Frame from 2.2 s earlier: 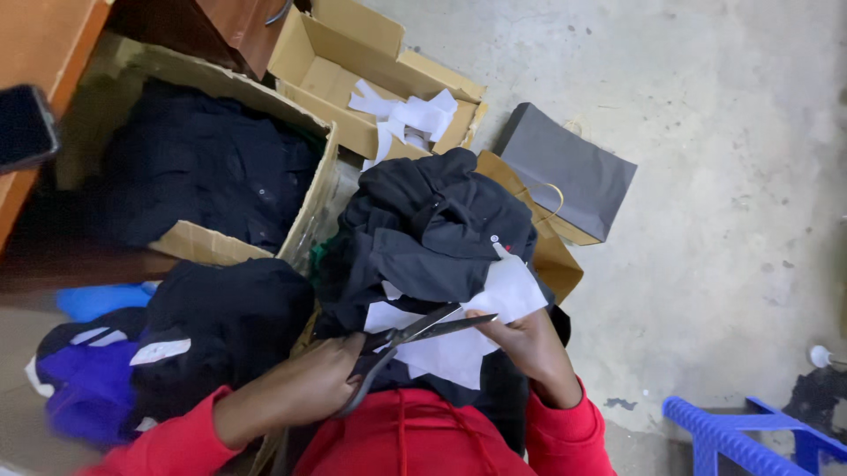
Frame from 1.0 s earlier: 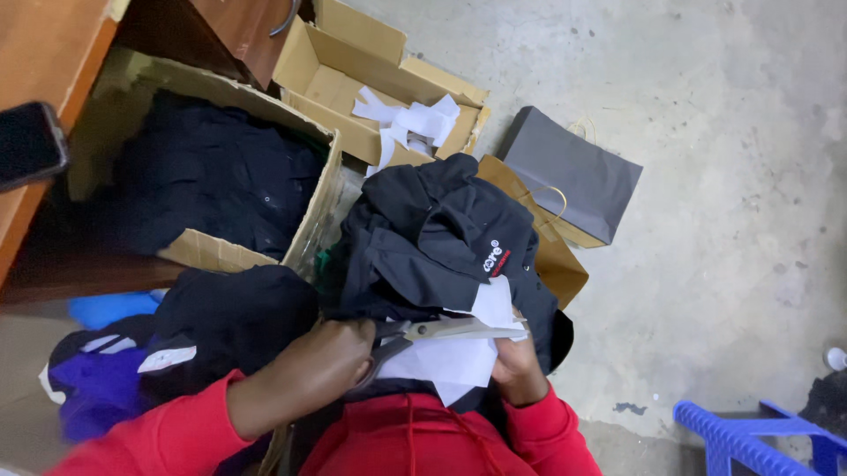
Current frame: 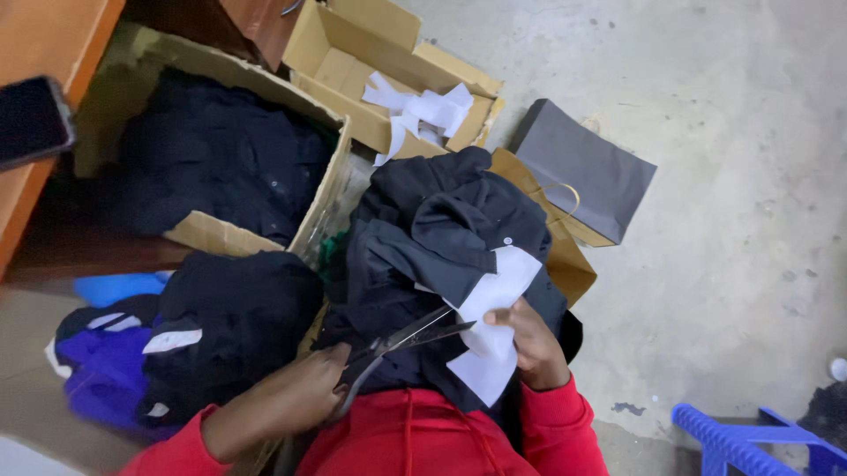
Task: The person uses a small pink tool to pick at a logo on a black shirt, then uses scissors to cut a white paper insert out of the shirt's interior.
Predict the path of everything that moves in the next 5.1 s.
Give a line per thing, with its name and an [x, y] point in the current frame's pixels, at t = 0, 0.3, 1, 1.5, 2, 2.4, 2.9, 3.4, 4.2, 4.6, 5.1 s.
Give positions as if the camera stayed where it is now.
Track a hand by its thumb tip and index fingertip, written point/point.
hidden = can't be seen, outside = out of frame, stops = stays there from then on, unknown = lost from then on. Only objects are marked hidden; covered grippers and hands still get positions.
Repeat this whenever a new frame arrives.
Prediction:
large black-handled scissors: [383, 346] [382, 336] [401, 347] [407, 343] [410, 334] [394, 309] [395, 333] [392, 315] [202, 258] [176, 273] [306, 236]
black polo shirt: [426, 238] [416, 238] [416, 250] [410, 251] [403, 250] [406, 234] [398, 233] [391, 232] [259, 286] [215, 322] [215, 322]
white backing paper: [492, 317] [485, 320] [486, 321] [475, 329] [456, 334] [473, 351] [455, 355] [441, 343] [523, 303] [461, 120] [447, 110]
left hand: [348, 391]/[349, 384] [342, 383]/[343, 371] [360, 392]/[355, 387] [371, 387]/[363, 385] [377, 382]/[367, 375] [332, 325]/[338, 316] [362, 383]/[355, 373] [360, 362]/[349, 364] [215, 298]/[212, 272] [194, 326]/[171, 315] [317, 272]/[308, 271]
right hand: [486, 324]/[475, 305] [474, 336]/[452, 323] [443, 353]/[439, 347] [434, 367]/[429, 359] [425, 359]/[420, 343] [469, 351]/[456, 323] [432, 344]/[434, 343] [429, 345]/[423, 343] [530, 295]/[525, 282] [457, 122]/[457, 122] [445, 79]/[450, 96]

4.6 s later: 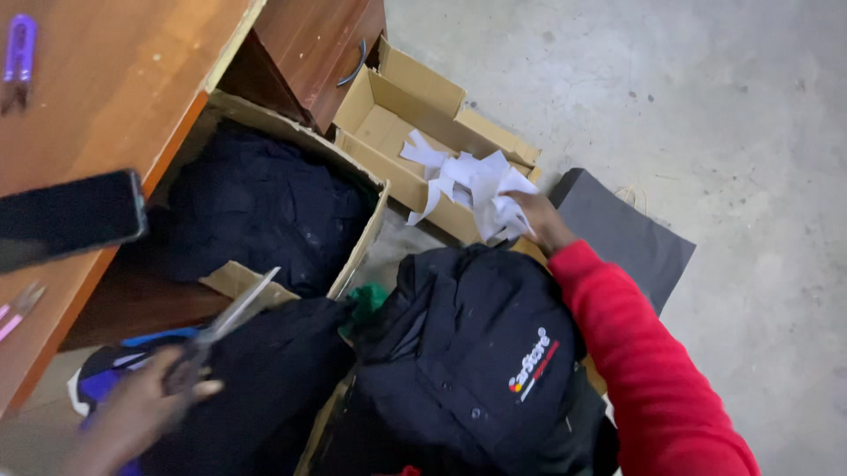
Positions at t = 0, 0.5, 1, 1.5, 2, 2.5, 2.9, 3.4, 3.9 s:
large black-handled scissors: [205, 338] [336, 308] [383, 326] [453, 337] [393, 310] [493, 318] [566, 447] [443, 322] [428, 319]
white backing paper: [498, 196] [483, 177] stops
black polo shirt with logo: [470, 350] [470, 350] [482, 352] [471, 358] [475, 356] [469, 360] [462, 340] [479, 336] [481, 350]
white backing paper: hidden hidden hidden hidden hidden hidden [504, 382] [521, 405] [481, 331]
left hand: [215, 397]/[194, 381] [343, 349]/[334, 347] [389, 382]/[383, 380] [465, 405]/[466, 391] [419, 365]/[419, 349] [508, 385]/[510, 362] outside [469, 386]/[461, 370] [478, 375]/[447, 346]
right hand: [498, 208]/[497, 207] [486, 156]/[488, 170] [542, 274]/[537, 278] [509, 415]/[549, 359] [562, 365]/[572, 330] [540, 409]/[534, 388] [518, 390]/[504, 383] [547, 364]/[526, 362] [573, 355]/[545, 354]

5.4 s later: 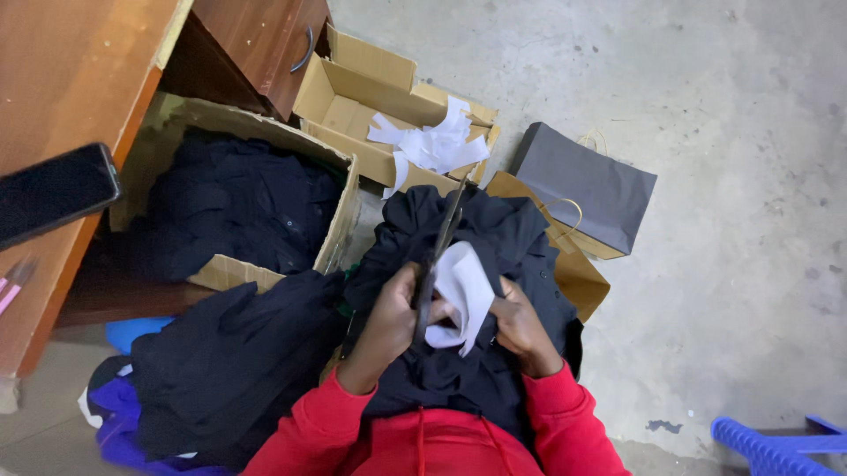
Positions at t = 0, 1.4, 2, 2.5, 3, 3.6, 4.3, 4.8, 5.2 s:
large black-handled scissors: [437, 258] [429, 280] [452, 344] [462, 322] [461, 318] [465, 321] [469, 311] [463, 319] [439, 325]
black polo shirt with logo: [463, 291] [451, 293] [447, 281] [441, 284] [428, 275] [439, 274] [446, 271] [446, 276] [451, 281]
white backing paper: [462, 296] [518, 253] [542, 231] [527, 245] [521, 254] [517, 278] [512, 284] [492, 309] [517, 321]
left hand: [452, 313]/[436, 291] [449, 332]/[456, 330] [429, 404]/[415, 398] [449, 376]/[440, 372] [455, 363]/[441, 349] [457, 365]/[442, 350] [464, 361]/[450, 343] [449, 367]/[439, 358] [386, 353]/[391, 346]
right hand: [471, 293]/[466, 286] [509, 286]/[493, 279] [539, 261]/[524, 257] [510, 280]/[490, 288] [506, 296]/[501, 292] [538, 273]/[532, 288] [528, 289]/[516, 296] [510, 298]/[506, 293] [567, 280]/[513, 290]

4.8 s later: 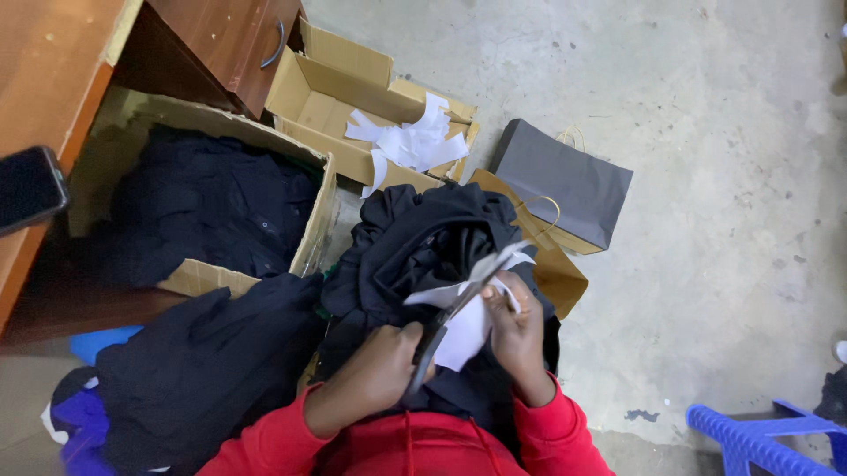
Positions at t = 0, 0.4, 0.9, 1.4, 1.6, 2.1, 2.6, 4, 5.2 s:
large black-handled scissors: [442, 321] [418, 327] [422, 356] [426, 346] [425, 349] [424, 344] [421, 351] [431, 350] [431, 339]
white backing paper: [470, 311] [496, 322] [546, 317] [499, 323] [501, 325] [495, 343] [508, 346] [515, 304] [495, 326]
left hand: [428, 370]/[418, 361] [364, 357]/[369, 350] [377, 395]/[379, 381] [390, 395]/[387, 379] [399, 394]/[388, 389] [382, 384]/[375, 376] [367, 378]/[371, 369] [405, 403]/[398, 390] [406, 388]/[397, 374]
right hand: [488, 300]/[484, 294] [545, 280]/[492, 291] [544, 324]/[540, 312] [489, 327]/[490, 303] [492, 327]/[492, 310] [490, 336]/[484, 328] [524, 350]/[517, 320] [506, 319]/[504, 327] [484, 350]/[481, 329]

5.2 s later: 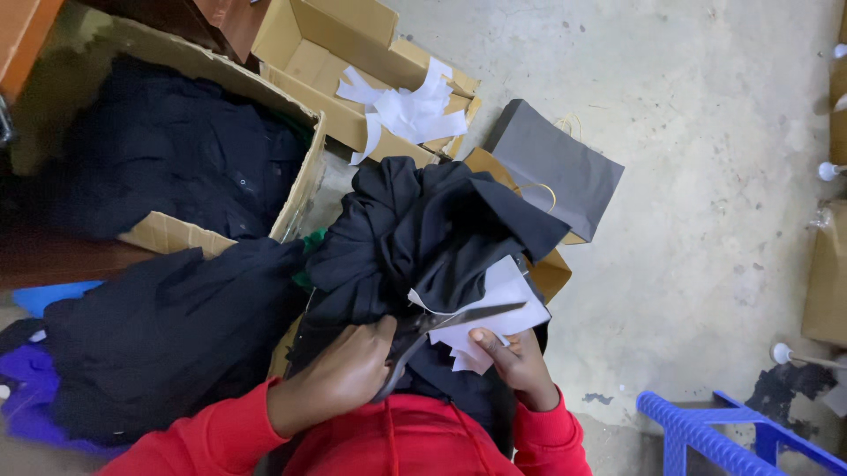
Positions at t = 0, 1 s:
large black-handled scissors: [426, 323] [405, 328]
white backing paper: [492, 315] [445, 330]
left hand: [396, 371]/[388, 357] [358, 376]/[361, 362]
right hand: [480, 338]/[477, 316] [440, 344]/[435, 338]

